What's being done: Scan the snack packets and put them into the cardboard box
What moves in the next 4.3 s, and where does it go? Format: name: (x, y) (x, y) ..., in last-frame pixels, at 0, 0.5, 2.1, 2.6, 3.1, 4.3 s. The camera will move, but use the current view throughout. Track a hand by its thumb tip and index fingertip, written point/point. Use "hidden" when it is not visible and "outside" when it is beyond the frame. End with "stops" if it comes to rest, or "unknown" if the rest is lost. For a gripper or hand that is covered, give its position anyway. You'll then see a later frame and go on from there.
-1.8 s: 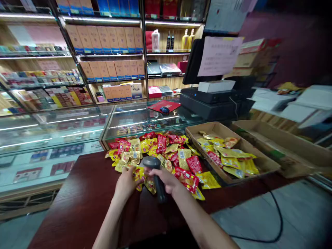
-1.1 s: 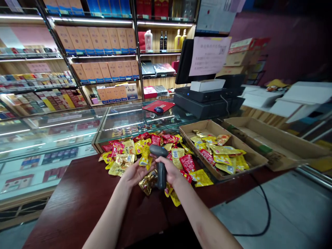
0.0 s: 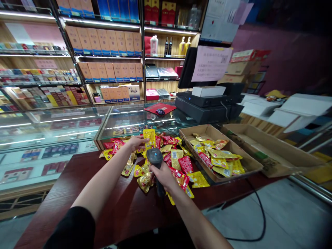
handheld barcode scanner: (157, 167) (155, 167) (202, 141) (206, 139) (166, 152) (159, 170)
small yellow snack packet: (149, 138) (148, 138) (187, 134) (194, 137) hidden hidden
gold foil snack packet: (145, 182) (145, 182) (145, 182) (145, 182) (145, 182) (144, 167)
left hand: (151, 140)/(149, 139) (150, 140)/(147, 139) (183, 134)/(185, 134) (187, 132)/(186, 132) (149, 142)/(148, 141) (145, 167)/(144, 158)
right hand: (149, 167)/(151, 169) (148, 167)/(150, 169) (195, 133)/(194, 132) (201, 133)/(199, 133) (161, 148)/(158, 147) (154, 170)/(151, 167)

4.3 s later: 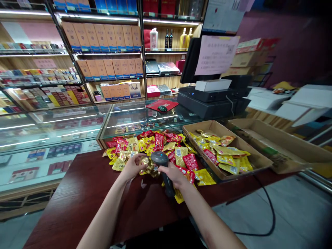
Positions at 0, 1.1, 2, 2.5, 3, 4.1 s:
handheld barcode scanner: (163, 169) (161, 171) (161, 172) (165, 153) (202, 139) hidden
gold foil snack packet: (148, 166) (149, 143) (148, 143) (150, 152) (184, 136) hidden
left hand: (149, 165)/(147, 156) (150, 139)/(146, 139) (149, 140)/(145, 139) (151, 145)/(148, 145) (180, 130)/(182, 130) (150, 142)/(151, 142)
right hand: (158, 169)/(155, 165) (152, 170)/(154, 174) (152, 169)/(154, 176) (159, 148)/(157, 147) (194, 131)/(194, 132) unknown

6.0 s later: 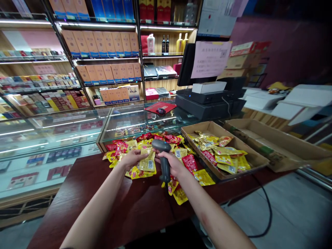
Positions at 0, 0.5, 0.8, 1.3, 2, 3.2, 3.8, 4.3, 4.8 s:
handheld barcode scanner: (164, 157) (169, 160) (164, 171) (164, 173) (179, 156) (158, 169) (157, 169) (191, 160) (222, 151)
pale yellow snack packet: (148, 160) (147, 146) (155, 143) (158, 144) (160, 150) (155, 142) (152, 143) (153, 147) (194, 143)
left hand: (149, 155)/(148, 155) (149, 146)/(148, 145) (155, 142)/(153, 140) (160, 142)/(157, 141) (162, 146)/(161, 146) (148, 140)/(147, 139) (146, 140)/(146, 139) (145, 145)/(145, 143) (185, 137)/(187, 139)
right hand: (159, 155)/(157, 150) (162, 160)/(161, 159) (156, 170)/(158, 172) (156, 175)/(157, 177) (172, 152)/(172, 151) (150, 168)/(152, 171) (149, 168)/(149, 171) unknown

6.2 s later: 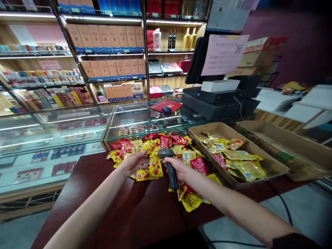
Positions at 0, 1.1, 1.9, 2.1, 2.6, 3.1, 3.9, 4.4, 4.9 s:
handheld barcode scanner: (169, 165) (168, 162) (172, 160) (170, 160) (168, 165) (168, 167) (169, 167) (171, 157) (216, 159)
small yellow snack packet: (155, 166) (151, 165) (153, 151) (153, 147) (153, 146) (154, 147) (153, 147) (154, 152) (170, 152)
left hand: (146, 152)/(148, 152) (153, 161)/(150, 156) (154, 152)/(152, 148) (155, 147)/(152, 143) (156, 147)/(153, 142) (157, 148)/(153, 143) (154, 148)/(153, 144) (156, 149)/(154, 146) (165, 143)/(168, 145)
right hand: (163, 163)/(164, 163) (162, 160)/(160, 158) (164, 159)/(163, 154) (162, 160)/(161, 156) (158, 167)/(160, 165) (159, 168)/(160, 167) (159, 167)/(161, 169) (165, 157)/(164, 153) unknown

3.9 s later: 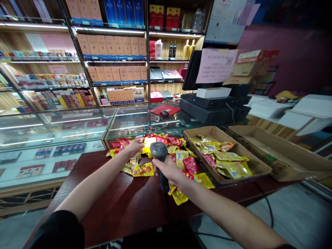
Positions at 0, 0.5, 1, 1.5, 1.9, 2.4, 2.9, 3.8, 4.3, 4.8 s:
handheld barcode scanner: (161, 160) (164, 153) (203, 156) (248, 159) (240, 157) (169, 160) (159, 165) (165, 159) (166, 158) (163, 164)
small yellow snack packet: (149, 145) (149, 149) (164, 149) (225, 149) (223, 163) hidden hidden hidden hidden hidden
small yellow snack packet: (143, 170) (143, 170) (143, 170) (143, 170) (143, 170) (143, 170) (145, 169) (152, 159) (151, 144) (152, 137)
left hand: (150, 146)/(149, 142) (151, 146)/(150, 144) (159, 141)/(162, 144) (215, 140)/(215, 145) (203, 141)/(204, 145) (149, 147)/(150, 150) (143, 175)/(142, 164) (152, 157)/(151, 156) (151, 145)/(149, 144) (154, 138)/(152, 137)
right hand: (152, 160)/(154, 162) (158, 153)/(157, 150) unknown

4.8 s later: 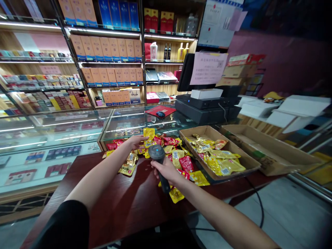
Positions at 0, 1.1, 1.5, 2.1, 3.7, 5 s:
handheld barcode scanner: (160, 163) (159, 162) (164, 151) (201, 139) (158, 147) (162, 150)
small yellow snack packet: (149, 137) (148, 137) (149, 141) (185, 134) (201, 144) (201, 144)
left hand: (150, 138)/(148, 137) (150, 138)/(148, 137) (150, 141)/(149, 140) (182, 132)/(185, 134) (146, 152)/(143, 145) (153, 145)/(152, 146)
right hand: (151, 163)/(154, 166) (151, 162)/(154, 166) (157, 151)/(157, 149) (196, 133)/(196, 132) (153, 145)/(154, 145) (159, 148)/(157, 148)

